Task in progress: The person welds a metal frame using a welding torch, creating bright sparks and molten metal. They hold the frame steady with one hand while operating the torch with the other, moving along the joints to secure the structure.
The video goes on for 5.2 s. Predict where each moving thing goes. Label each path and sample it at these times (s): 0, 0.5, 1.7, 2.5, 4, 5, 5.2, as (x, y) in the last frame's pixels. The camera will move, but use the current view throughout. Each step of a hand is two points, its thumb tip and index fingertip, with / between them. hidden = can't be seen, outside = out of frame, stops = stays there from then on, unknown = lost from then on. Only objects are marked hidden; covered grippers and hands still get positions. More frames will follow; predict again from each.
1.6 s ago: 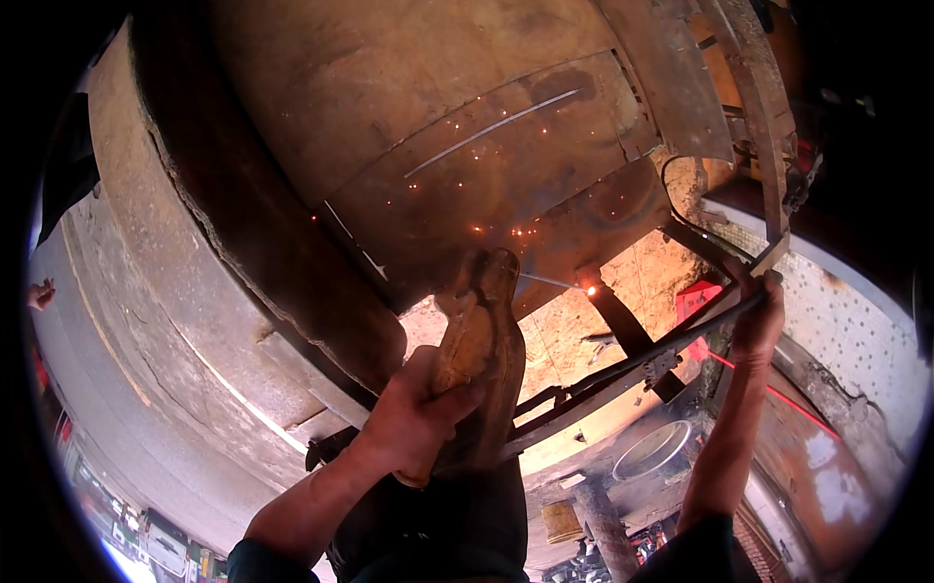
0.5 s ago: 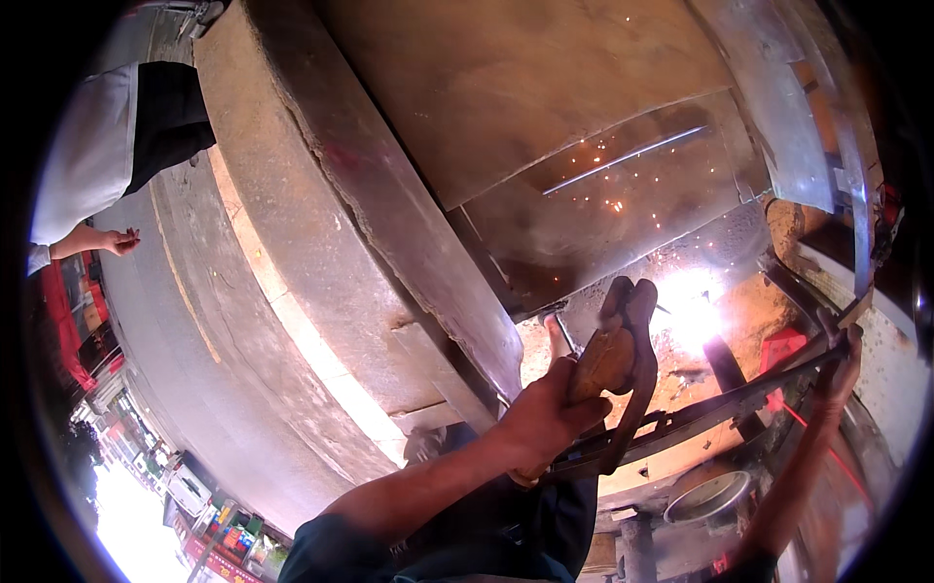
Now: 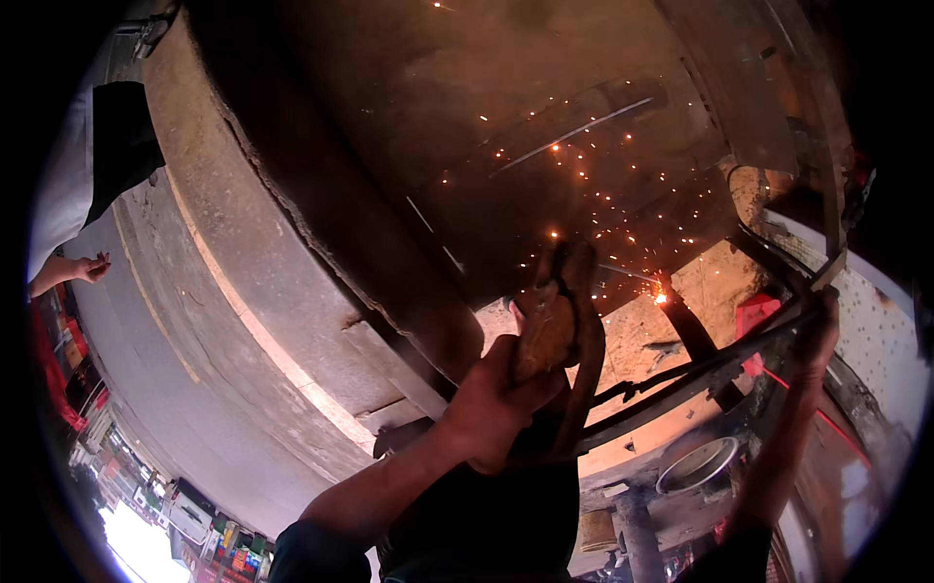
welding electrode holder with rod: (555, 335) (563, 345) (594, 341) (553, 341) (562, 334) (576, 339) (574, 341)
left hand: (556, 378)/(538, 360) (566, 382)/(547, 367) (574, 384)/(539, 322) (553, 382)/(550, 350) (563, 371)/(549, 357) (580, 377)/(563, 361) (572, 377)/(560, 358)
right hand: (827, 293)/(815, 294) (828, 288)/(819, 303) (829, 296)/(819, 276) (821, 293)/(800, 277) (823, 290)/(801, 276) (823, 292)/(808, 292) (816, 298)/(816, 289)

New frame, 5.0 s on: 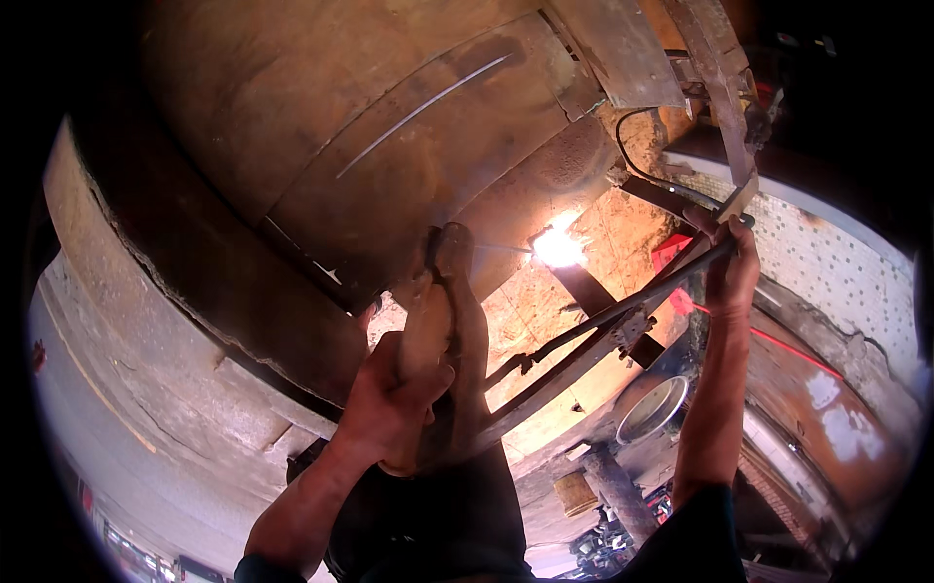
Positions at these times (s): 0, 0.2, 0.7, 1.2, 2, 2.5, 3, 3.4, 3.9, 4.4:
left hand: (449, 370)/(432, 355) (445, 371)/(432, 351) (445, 364)/(429, 350) (444, 379)/(416, 313) (452, 364)/(441, 348) stops
right hand: (734, 222)/(715, 225) (727, 230)/(725, 221) (736, 225)/(718, 222) (738, 226)/(708, 213) (736, 222)/(724, 234) (734, 223)/(706, 212) (735, 226)/(701, 212) (735, 224)/(724, 238) (733, 225)/(719, 232) (733, 224)/(709, 220)

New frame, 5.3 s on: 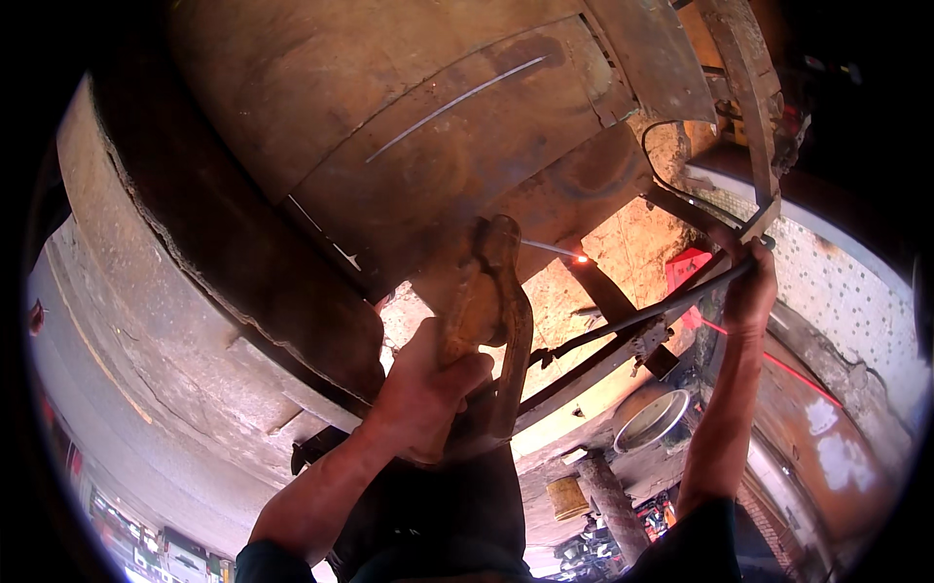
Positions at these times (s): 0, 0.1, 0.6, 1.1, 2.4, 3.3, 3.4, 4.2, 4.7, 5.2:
welding electrode holder with rod: (480, 319) (479, 319) (481, 319) (471, 317) (468, 323) (467, 326) (468, 326) (457, 326) (465, 327) (467, 326)
left hand: (486, 359)/(469, 343) (487, 359)/(470, 343) (488, 358)/(469, 344) (474, 356)/(458, 345) (476, 363)/(460, 348) (468, 371)/(443, 323) (469, 370)/(450, 338) (456, 371)/(426, 316) (470, 369)/(452, 355) (472, 370)/(454, 350)
right hand: (758, 245)/(733, 236) (757, 245)/(736, 242) (752, 247)/(745, 238) (754, 245)/(740, 252) (746, 244)/(736, 239) (755, 243)/(741, 251) (757, 244)/(739, 244) (754, 241)/(724, 228) (757, 242)/(741, 251) (757, 242)/(744, 253)

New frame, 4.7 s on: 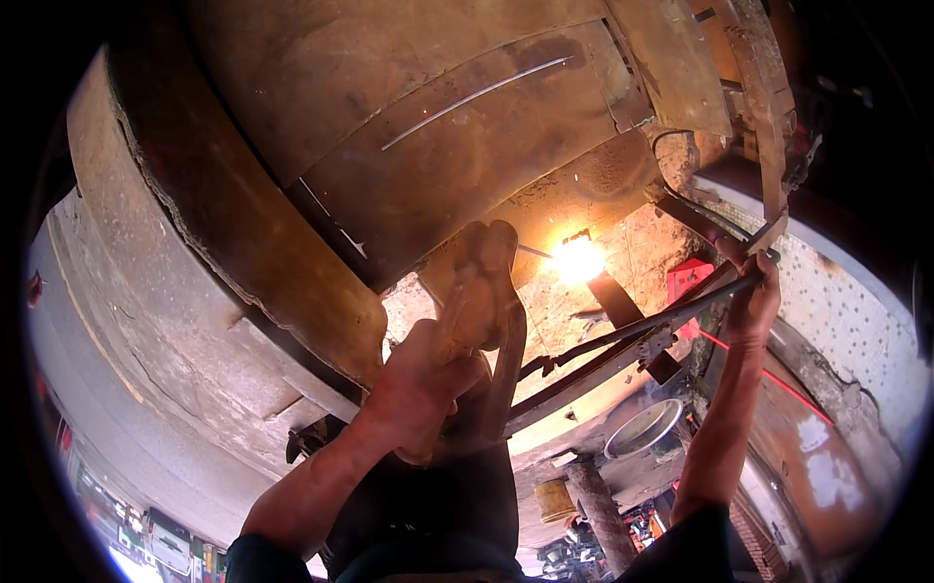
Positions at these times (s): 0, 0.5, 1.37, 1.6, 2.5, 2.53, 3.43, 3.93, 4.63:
welding electrode holder with rod: (474, 321) (477, 320) (475, 323) (472, 324) (463, 318) (466, 319) (473, 326) (468, 324) (339, 310)
left hand: (477, 363)/(459, 348) (479, 364)/(461, 343) (480, 365)/(463, 340) (478, 365)/(461, 351) (468, 360)/(444, 321) (466, 363)/(438, 312) (479, 365)/(461, 351) (474, 369)/(460, 355) (343, 368)/(359, 351)
right hand: (764, 255)/(748, 263) (763, 255)/(750, 265) (762, 256)/(749, 263) (760, 257)/(748, 258) (761, 258)/(738, 243) (760, 257)/(737, 245) (761, 256)/(748, 259) (762, 254)/(739, 250) (768, 255)/(753, 264)

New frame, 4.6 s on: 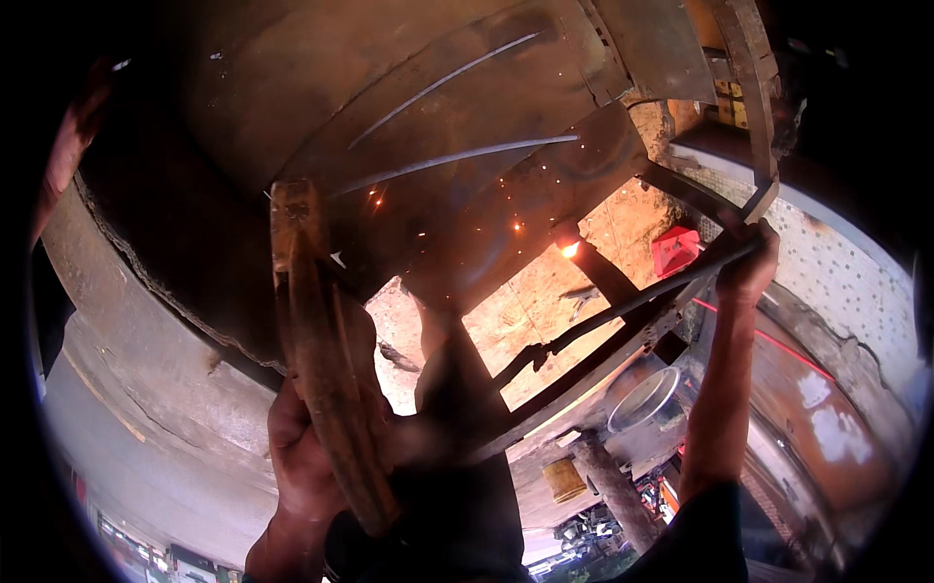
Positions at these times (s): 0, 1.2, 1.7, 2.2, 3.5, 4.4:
welding electrode holder with rod: (321, 343) (249, 398) (311, 492) (630, 568) hidden hidden
black welding cable: (642, 299) (718, 315) (678, 282) (715, 271) (831, 237) (801, 223)
left hand: (337, 408)/(351, 384) (330, 392)/(336, 384) (365, 543)/(362, 505) (663, 426)/(613, 401) (802, 333)/(770, 312) (811, 362)/(790, 337)
right hand: (765, 222)/(750, 233) (778, 260)/(770, 249) (763, 208)/(750, 204) (760, 219)/(747, 211) (836, 243)/(816, 227) (803, 224)/(793, 208)

